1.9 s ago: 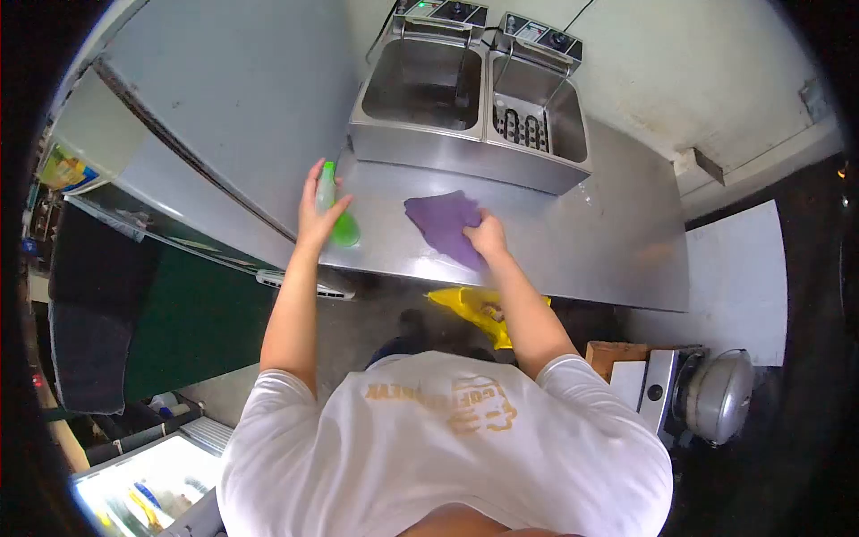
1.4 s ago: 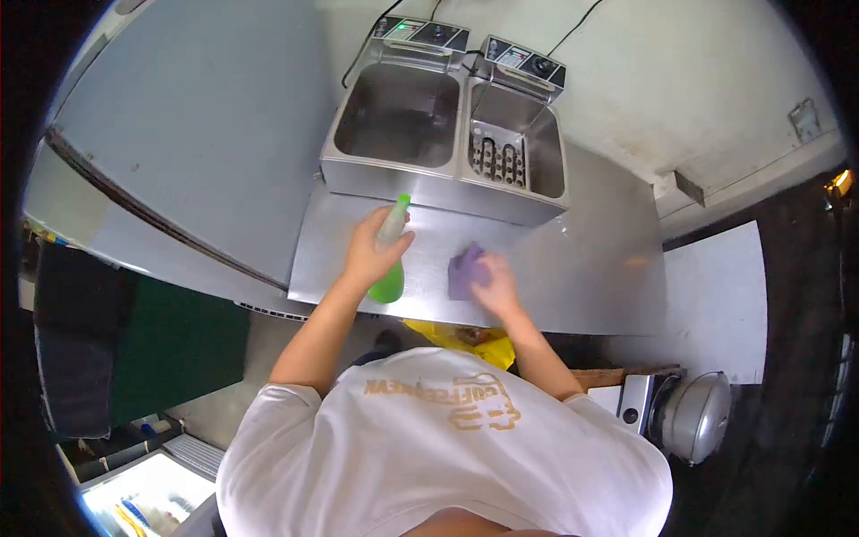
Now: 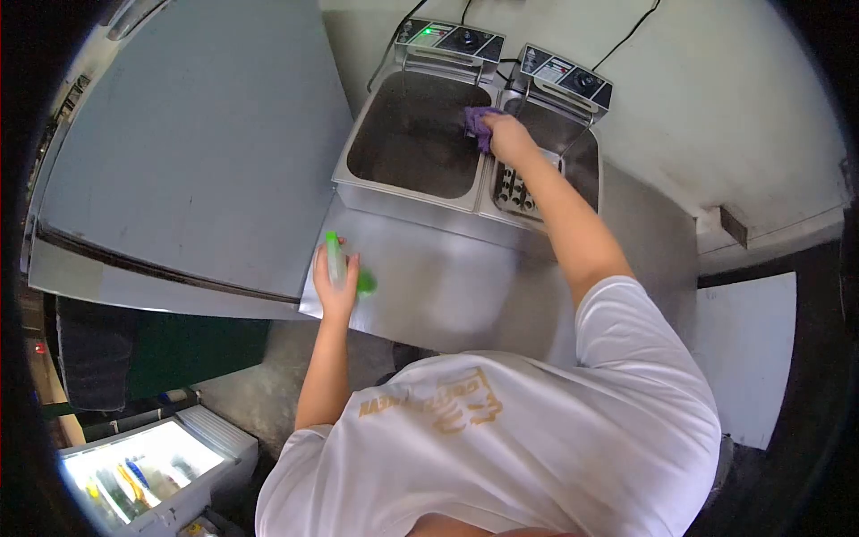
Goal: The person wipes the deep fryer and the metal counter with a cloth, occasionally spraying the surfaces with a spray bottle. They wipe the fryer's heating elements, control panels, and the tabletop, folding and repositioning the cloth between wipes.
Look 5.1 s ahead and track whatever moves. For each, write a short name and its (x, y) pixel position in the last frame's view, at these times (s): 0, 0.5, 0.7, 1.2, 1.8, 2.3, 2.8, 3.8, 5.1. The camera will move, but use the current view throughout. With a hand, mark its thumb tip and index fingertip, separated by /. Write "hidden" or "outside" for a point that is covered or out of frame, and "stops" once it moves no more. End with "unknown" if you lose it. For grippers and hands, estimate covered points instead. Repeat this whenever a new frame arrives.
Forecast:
purple cloth: (479, 126) (481, 251) (503, 206) (411, 205) (388, 200) (325, 181) (464, 220) (489, 193) (461, 200)
left hand: (354, 254)/(341, 240) (353, 255)/(339, 239) (355, 254)/(341, 238) (354, 254)/(338, 239) (354, 254)/(337, 239) (354, 256)/(339, 238) (354, 254)/(341, 237) (353, 253)/(342, 238) (438, 399)/(453, 407)
right hand: (491, 129)/(482, 118) (504, 232)/(484, 220) (525, 212)/(507, 189) (444, 214)/(409, 200) (410, 211)/(388, 201) (334, 196)/(319, 185) (495, 226)/(468, 212) (508, 205)/(494, 183) (457, 201)/(477, 167)

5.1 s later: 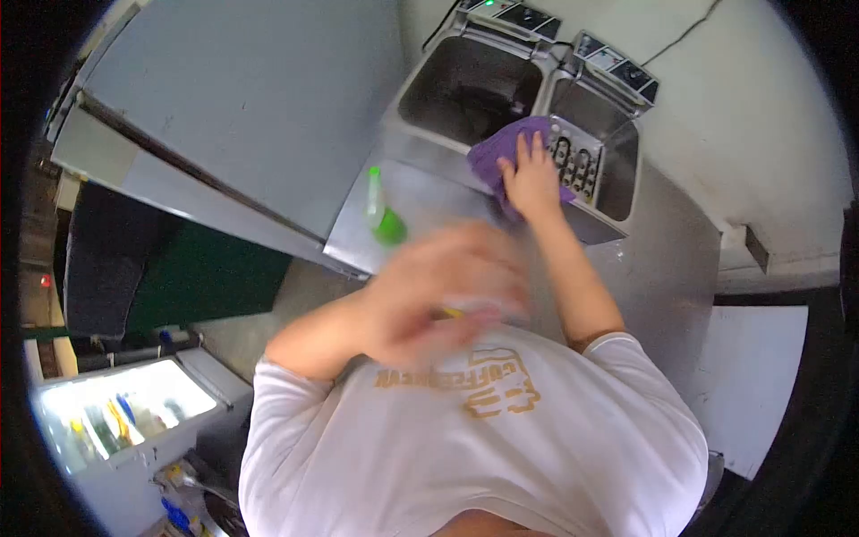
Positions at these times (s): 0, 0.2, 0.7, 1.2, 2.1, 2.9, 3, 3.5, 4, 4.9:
purple cloth: (507, 157) (520, 145) (514, 164) (458, 73) (415, 57) (458, 145) (480, 155) (616, 224) (579, 246) (539, 261)
left hand: (486, 304)/(507, 307) (570, 471)/(596, 475) (580, 464)/(582, 459) (341, 230)/(336, 227) (329, 238)/(329, 231) (342, 225)/(341, 221) (336, 221)/(333, 219) (478, 257)/(488, 241) (575, 226)/(577, 206) (511, 205)/(520, 205)
right hand: (502, 158)/(525, 131) (511, 130)/(530, 106) (516, 167)/(518, 144) (470, 39)/(471, 25) (410, 62)/(418, 61) (472, 165)/(456, 135) (495, 176)/(478, 144) (622, 235)/(624, 202) (602, 268)/(629, 221) (576, 256)/(575, 234)

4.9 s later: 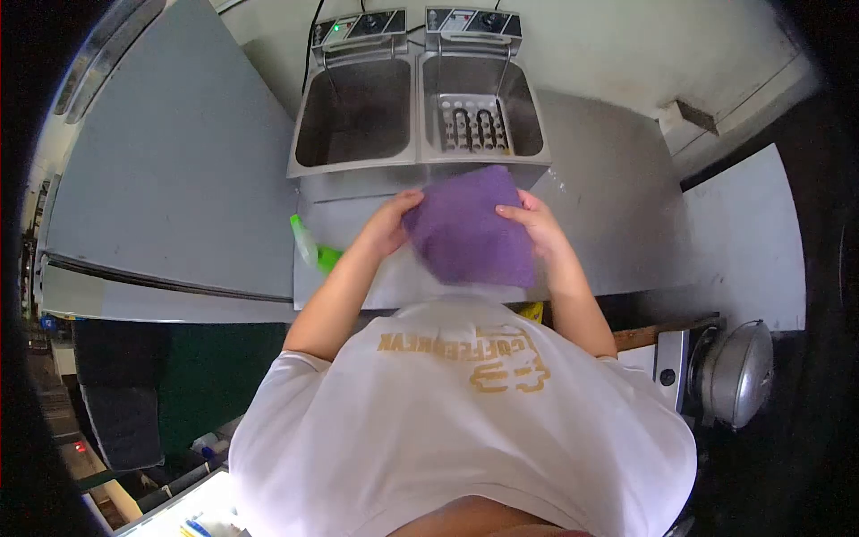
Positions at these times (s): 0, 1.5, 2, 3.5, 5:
purple cloth: (471, 228) (475, 231) (463, 198) (515, 209) (490, 247)
left hand: (419, 192)/(431, 188) (461, 201)/(468, 202) (354, 176)/(361, 166) (448, 175)/(462, 171) (453, 242)/(456, 217)
right hand: (501, 206)/(495, 187) (469, 243)/(473, 234) (609, 211)/(613, 202) (589, 188)/(582, 179) (521, 242)/(538, 236)

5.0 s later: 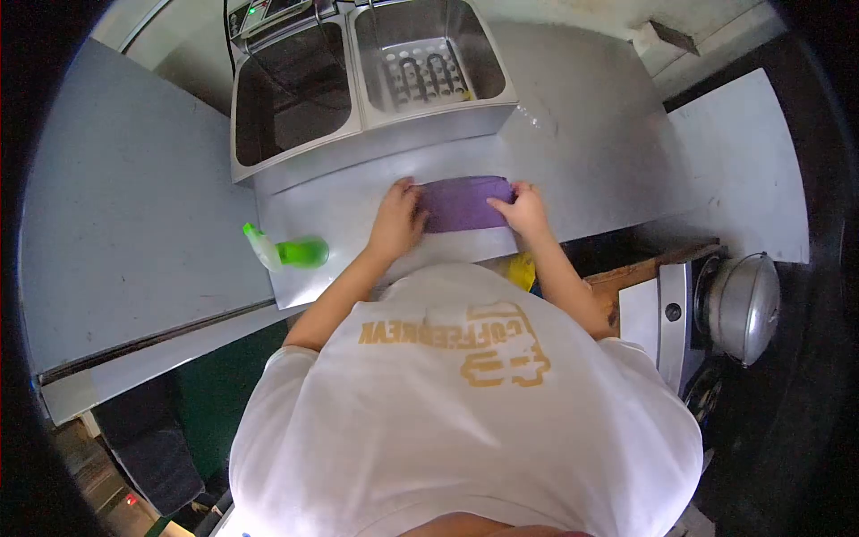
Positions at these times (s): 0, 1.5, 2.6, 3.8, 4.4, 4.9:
purple cloth: (463, 204) outside (513, 31) (498, 72) (529, 96) (529, 108)
left hand: (422, 208)/(419, 181) (246, 256)/(227, 239) (295, 238)/(270, 225) (291, 238)/(273, 230) stops
right hand: (497, 192)/(516, 182) outside (514, 27)/(497, 16) (515, 76)/(494, 49) (521, 82)/(523, 82) (520, 101)/(524, 93)

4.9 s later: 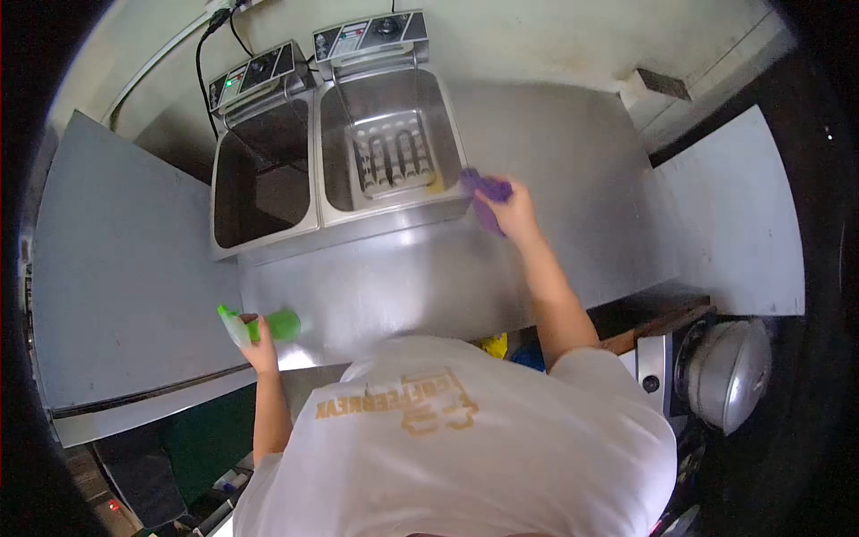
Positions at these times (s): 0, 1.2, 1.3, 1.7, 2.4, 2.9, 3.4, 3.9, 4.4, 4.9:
purple cloth: (486, 196) (457, 174) (462, 191) (435, 203) (301, 209) (292, 156) (296, 97) (196, 112) (218, 120) (267, 99)
right hand: (475, 190)/(483, 178) (464, 187)/(452, 165) (467, 207)/(455, 182) (433, 221)/(410, 200) (313, 218)/(294, 194) (298, 154)/(296, 148) (300, 102)/(306, 100) (205, 103)/(190, 98) (237, 113)/(213, 114) (276, 89)/(257, 85)

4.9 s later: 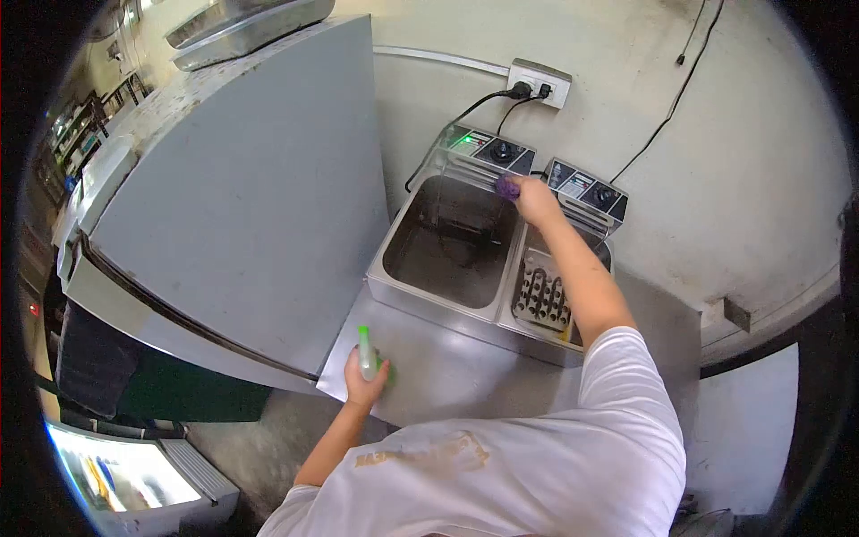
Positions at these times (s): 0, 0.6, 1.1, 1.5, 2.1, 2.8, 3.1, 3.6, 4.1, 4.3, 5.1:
purple cloth: (507, 188) (460, 160) (521, 181) (503, 150) (498, 146) (513, 171) (516, 140) (481, 161) (507, 173) (539, 169) (521, 157)
right hand: (521, 188)/(507, 171) (460, 159)/(453, 148) (529, 179)/(523, 169) (500, 155)/(488, 134) (510, 154)/(498, 131) (519, 178)/(507, 164) (521, 136)/(516, 122) (499, 166)/(481, 156) (527, 183)/(511, 170) (549, 171)/(544, 158) (533, 165)/(529, 144)

